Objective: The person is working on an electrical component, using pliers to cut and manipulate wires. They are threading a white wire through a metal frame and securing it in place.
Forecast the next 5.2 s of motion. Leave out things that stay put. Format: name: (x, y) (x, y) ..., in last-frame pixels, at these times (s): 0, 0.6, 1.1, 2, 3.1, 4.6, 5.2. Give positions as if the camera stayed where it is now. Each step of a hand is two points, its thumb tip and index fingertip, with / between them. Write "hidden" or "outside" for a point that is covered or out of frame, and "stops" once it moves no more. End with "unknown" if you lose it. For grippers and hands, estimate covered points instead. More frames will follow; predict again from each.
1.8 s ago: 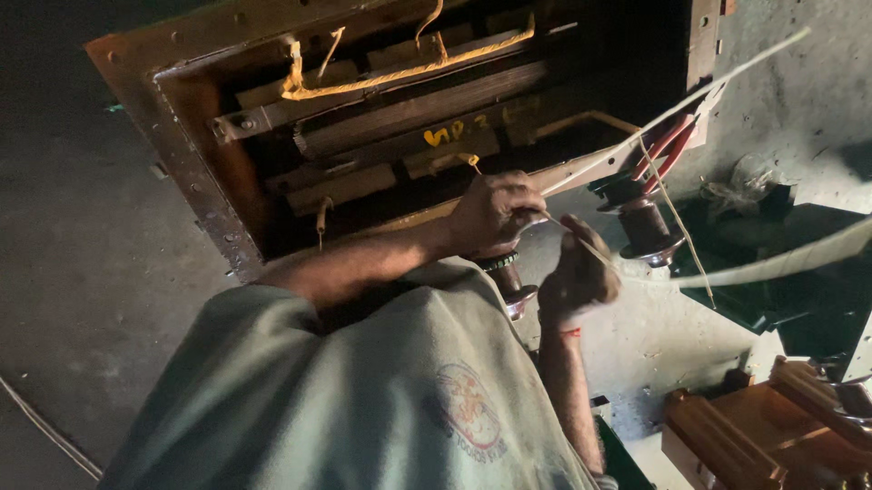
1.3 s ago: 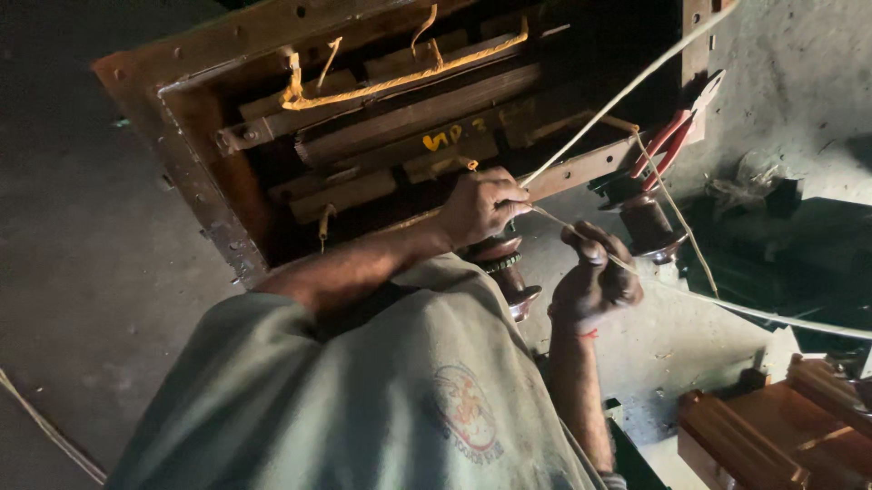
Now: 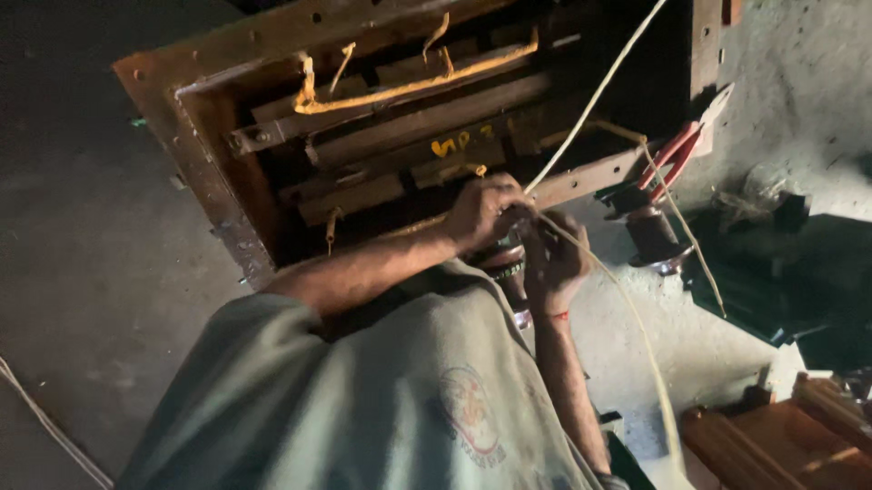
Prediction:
right hand: (537, 226)/(546, 218) (544, 228)/(557, 210) (536, 235)/(535, 219) (585, 288)/(576, 266) (604, 303)/(600, 282) (539, 222)/(545, 213) (547, 223)/(569, 212)

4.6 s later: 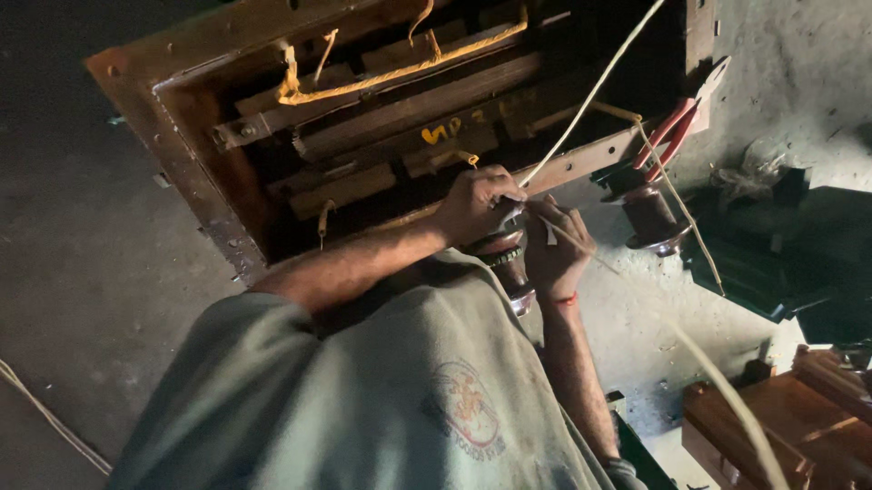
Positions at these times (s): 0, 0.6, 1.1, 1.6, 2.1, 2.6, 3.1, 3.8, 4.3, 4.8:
long white wire: (529, 210) (530, 205) (532, 217) (525, 222) (521, 226) (522, 226) (521, 220) (522, 220) (521, 212) (523, 224)
left hand: (521, 202)/(519, 199) (523, 209)/(524, 197) (518, 224)/(529, 208) (516, 231)/(524, 214) (516, 238)/(521, 213) (516, 233)/(521, 215) (509, 220)/(518, 215) (503, 217)/(521, 211) (511, 211)/(526, 199) (508, 220)/(528, 206)
right hand: (530, 211)/(535, 202) (538, 212)/(560, 200) (539, 227)/(544, 222) (528, 231)/(529, 230) (518, 232)/(526, 228) (529, 232)/(531, 229) (555, 246)/(549, 244) (569, 267)/(561, 263) (543, 257)/(560, 242) (524, 231)/(530, 233)

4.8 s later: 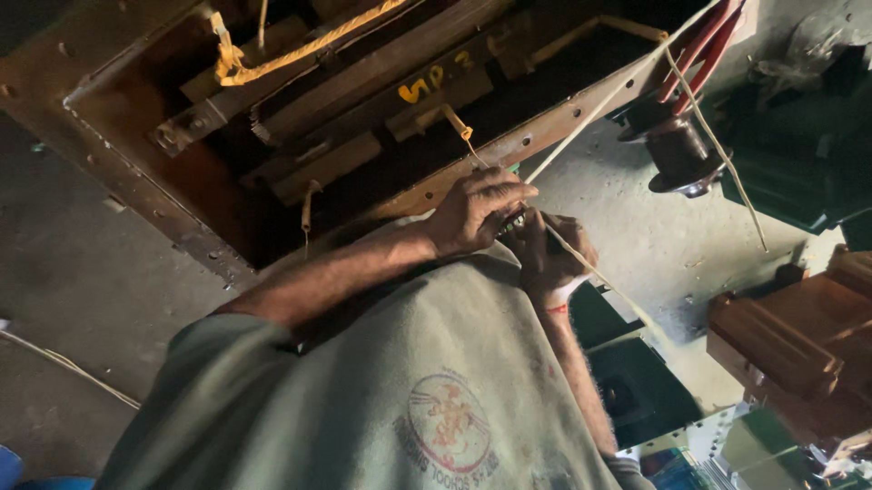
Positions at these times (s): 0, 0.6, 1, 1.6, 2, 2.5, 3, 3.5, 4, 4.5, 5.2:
long white wire: (529, 208) (505, 194) (502, 191) (498, 195) (493, 189) (491, 181) stops
left hand: (510, 204)/(532, 187) (492, 186)/(501, 176) (500, 204)/(501, 182) (500, 204)/(506, 181) (490, 204)/(493, 171) (484, 198)/(491, 171) (485, 186)/(489, 173) (477, 175)/(488, 171) (476, 171)/(490, 169) (475, 173)/(489, 169) (489, 205)/(490, 170)
right hand: (530, 216)/(538, 217) (523, 211)/(527, 205) (508, 214)/(526, 202) (498, 211)/(506, 204) (506, 206)/(511, 202) (489, 203)/(505, 187) (489, 192)/(499, 195) (532, 242)/(539, 234) (521, 228)/(547, 218) (514, 209)/(520, 207) (500, 197)/(507, 194)

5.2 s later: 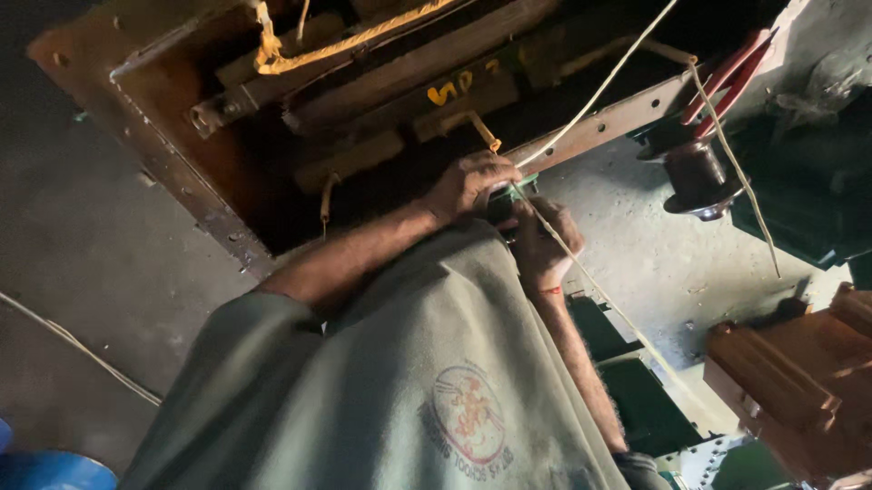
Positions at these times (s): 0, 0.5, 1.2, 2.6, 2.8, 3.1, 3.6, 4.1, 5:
long white wire: (515, 188) (521, 193) (519, 177) (508, 174) (505, 168) (509, 166) (511, 173) (504, 170) (506, 169)
left hand: (512, 212)/(515, 179) (509, 190)/(520, 171) (498, 176)/(499, 160) (500, 175)/(498, 164) (500, 177)/(498, 163) (504, 176)/(496, 161) (500, 182)/(501, 163) (500, 175)/(497, 162) (497, 174)/(499, 158)
right hand: (524, 205)/(531, 202) (518, 197)/(523, 190) (528, 176)/(530, 171) (509, 173)/(517, 186) (506, 179)/(516, 173) (516, 174)/(518, 171) (505, 174)/(512, 167) (545, 216)/(553, 200) (523, 187)/(528, 183)

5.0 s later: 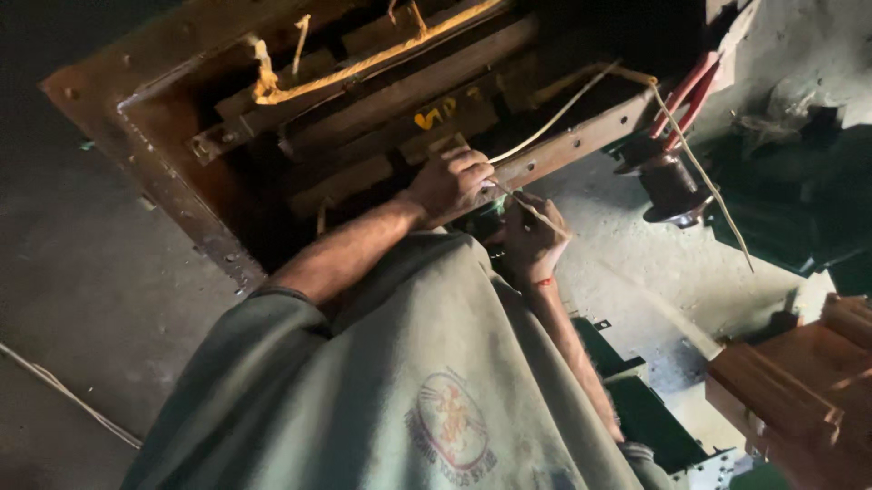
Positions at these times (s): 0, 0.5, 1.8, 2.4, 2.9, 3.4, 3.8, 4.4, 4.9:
right hand: (513, 199)/(517, 195) (506, 199)/(511, 191) (505, 203)/(512, 201) (492, 202)/(507, 197) (488, 193)/(504, 198) (501, 191)/(508, 193) (511, 206)/(514, 194) (498, 197)/(505, 187) (489, 198)/(500, 188)

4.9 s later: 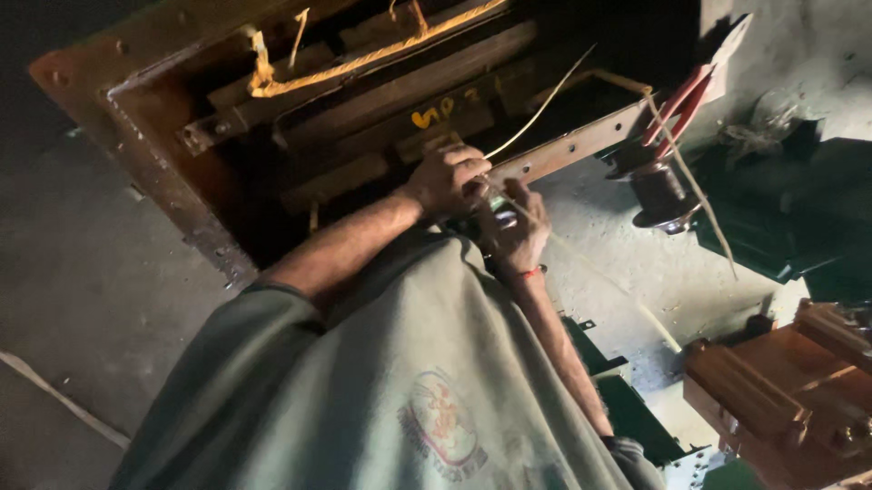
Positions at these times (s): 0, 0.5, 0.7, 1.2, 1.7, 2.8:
right hand: (490, 202)/(501, 192) (491, 183)/(497, 198) (497, 199)/(502, 195) (498, 185)/(505, 198) (497, 178)/(506, 200) (497, 191)/(506, 193)

